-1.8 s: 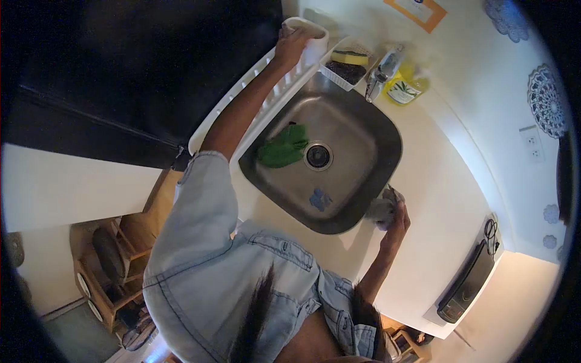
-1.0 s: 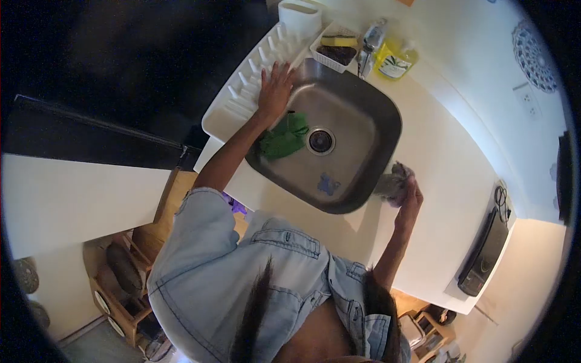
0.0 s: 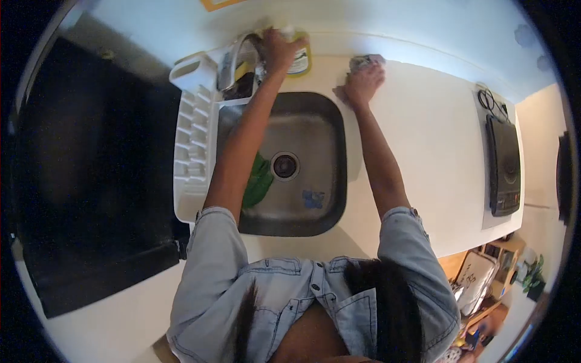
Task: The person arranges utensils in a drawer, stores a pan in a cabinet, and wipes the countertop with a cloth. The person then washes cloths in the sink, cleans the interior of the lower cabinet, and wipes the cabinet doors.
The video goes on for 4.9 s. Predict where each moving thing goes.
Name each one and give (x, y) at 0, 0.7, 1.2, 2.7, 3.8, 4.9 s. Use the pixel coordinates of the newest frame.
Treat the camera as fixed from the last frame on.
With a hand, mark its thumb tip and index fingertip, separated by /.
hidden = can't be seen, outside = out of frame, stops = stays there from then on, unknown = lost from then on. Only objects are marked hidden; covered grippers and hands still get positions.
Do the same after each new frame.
pale pink cloth: (363, 69) (295, 108) (372, 94) (457, 190) (262, 190) (287, 156)
left hand: (307, 40)/(280, 21) (316, 30)/(296, 22) (304, 34)/(279, 22) (230, 269)/(226, 263) (215, 247)/(204, 237) (289, 135)/(289, 135)
right hand: (352, 70)/(373, 61) (278, 113)/(276, 104) (374, 83)/(384, 72) (453, 195)/(458, 181) (255, 180)/(249, 177) (288, 157)/(294, 155)

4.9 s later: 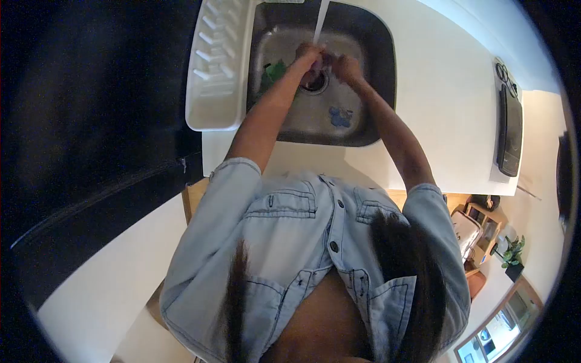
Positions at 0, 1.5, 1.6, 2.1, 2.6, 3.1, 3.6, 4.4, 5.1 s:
pale pink cloth: (320, 67) (315, 62) (311, 61) (319, 80) (309, 61) (303, 55) (301, 30) (317, 49) (312, 43)
left hand: (322, 48)/(319, 49) (316, 55)/(323, 59) (316, 55)/(323, 59) (323, 54)/(324, 67) (314, 63)/(313, 65) (306, 40)/(311, 33) (306, 39)/(299, 31) (306, 34)/(311, 40) (315, 39)/(307, 31)
right hand: (327, 65)/(331, 66) (325, 51)/(312, 54) (321, 50)/(308, 52) (314, 74)/(314, 76) (306, 58)/(312, 57) (299, 32)/(304, 37) (298, 14)/(297, 19) (320, 39)/(326, 46) (295, 28)/(296, 25)

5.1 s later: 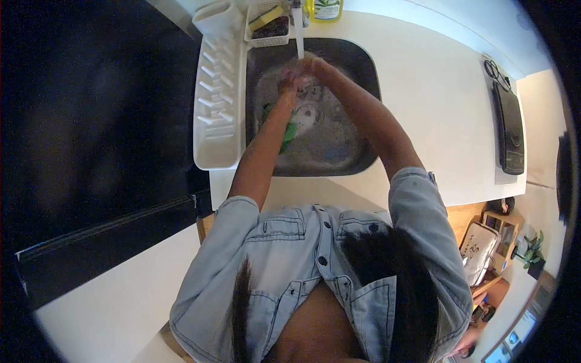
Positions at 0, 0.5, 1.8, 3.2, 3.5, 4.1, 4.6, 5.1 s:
pale pink cloth: (303, 80) (306, 70) (320, 87) (313, 107) (315, 105) (329, 106) (372, 110) (391, 145)
left hand: (304, 77)/(297, 70) (310, 65)/(309, 61) (337, 85)/(326, 79) (300, 75)/(304, 92) (313, 94)/(311, 95) (286, 94)/(278, 78) (331, 151)/(337, 141) (359, 149)/(359, 144)
right hand: (287, 68)/(288, 64) (302, 57)/(297, 51) (311, 109)/(306, 100) (304, 119)/(307, 107) (308, 125)/(316, 122) (341, 78)/(340, 71) (443, 130)/(448, 121) (426, 132)/(423, 126)

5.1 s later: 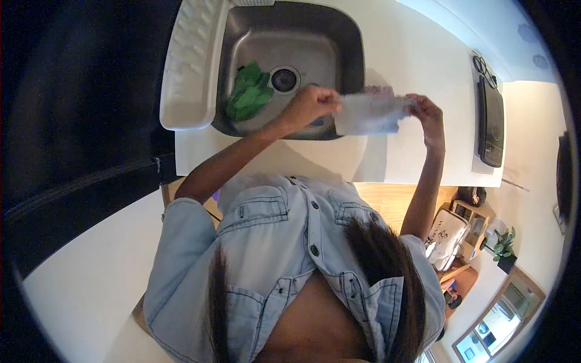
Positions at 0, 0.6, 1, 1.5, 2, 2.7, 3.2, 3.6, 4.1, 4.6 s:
pale pink cloth: (372, 113) (241, 153) (250, 159) (234, 156) (220, 162) (238, 155) stops
green cloth: (249, 92) (249, 92) (249, 92) (250, 97) (290, 55) (284, 20) (267, 45) (276, 36) (280, 52) (289, 31)
left hand: (339, 111)/(339, 106) (189, 186)/(195, 168) (253, 159)/(238, 136) (265, 152)/(244, 128) (249, 148)/(223, 125) (270, 49)/(255, 23) (284, 7)/outside (272, 17)/(270, 16) (296, 12)/(287, 2) (303, 9)/outside
right hand: (410, 104)/(407, 98) (293, 196)/(281, 193) (265, 121)/(254, 116) (261, 111)/(251, 105) (290, 43)/(286, 44) (281, 8)/outside (281, 7)/outside (280, 7)/outside (290, 2)/outside (301, 3)/outside

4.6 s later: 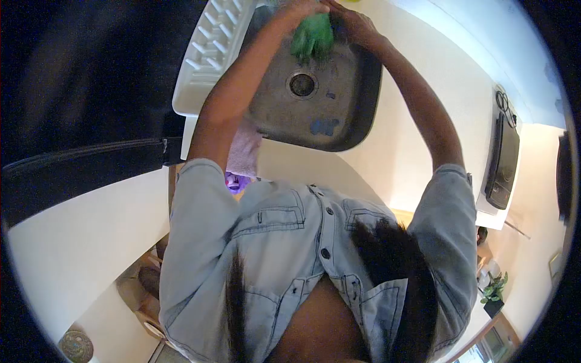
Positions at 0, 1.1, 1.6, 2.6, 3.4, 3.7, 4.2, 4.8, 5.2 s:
green cloth: (311, 37) (319, 43) (321, 39) (271, 31) (256, 261) (299, 262) (292, 246) (250, 305) (285, 300)
beige cabinet door: hidden hidden hidden hidden (305, 226) (303, 202) (289, 176) (243, 203) (232, 203)
beige cabinet door: hidden hidden hidden hidden (375, 192) (381, 190) (386, 190) (382, 229) (385, 238)
left hand: (328, 17)/(320, 6) (313, 29)/(315, 29) (331, 10)/(335, 17) (316, 28)/(315, 23) (274, 198)/(278, 179) (317, 214)/(328, 201) (318, 208)/(328, 196) (246, 269)/(245, 266) (220, 291)/(222, 290)
right hand: (327, 11)/outside (329, 31)/(320, 27) (295, 66)/(300, 60) (316, 133)/(317, 118) (349, 224)/(354, 208) (374, 209)/(380, 198) (373, 212)/(380, 194) (383, 265)/(390, 259) (391, 277)/(400, 279)

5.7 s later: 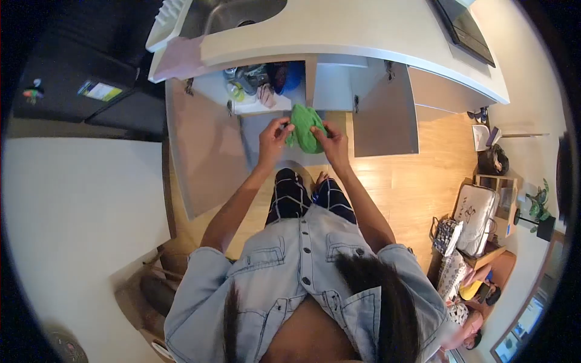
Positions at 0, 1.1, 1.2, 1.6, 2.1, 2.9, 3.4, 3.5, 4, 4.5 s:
green cloth: (306, 128) (347, 76) (352, 54) (350, 35) (328, 37) (327, 127) (333, 102) (338, 99) (336, 78) (319, 80)
left hand: (292, 128)/(288, 123) (352, 75)/(351, 63) (335, 77)/(337, 70) (316, 73)/(319, 69) (318, 74)/(322, 70) (328, 126)/(323, 119) (321, 91)/(313, 84) (317, 85)/(305, 80) (306, 86)/(296, 81) (300, 93)/(297, 88)
right hand: (310, 134)/(314, 127) (352, 58)/(360, 51) (345, 52)/(358, 45) (340, 22)/(353, 19) (314, 37)/(313, 32) (334, 122)/(333, 121) (338, 97)/(348, 92) (329, 97)/(343, 94) (331, 70)/(341, 66) (312, 78)/(313, 72)

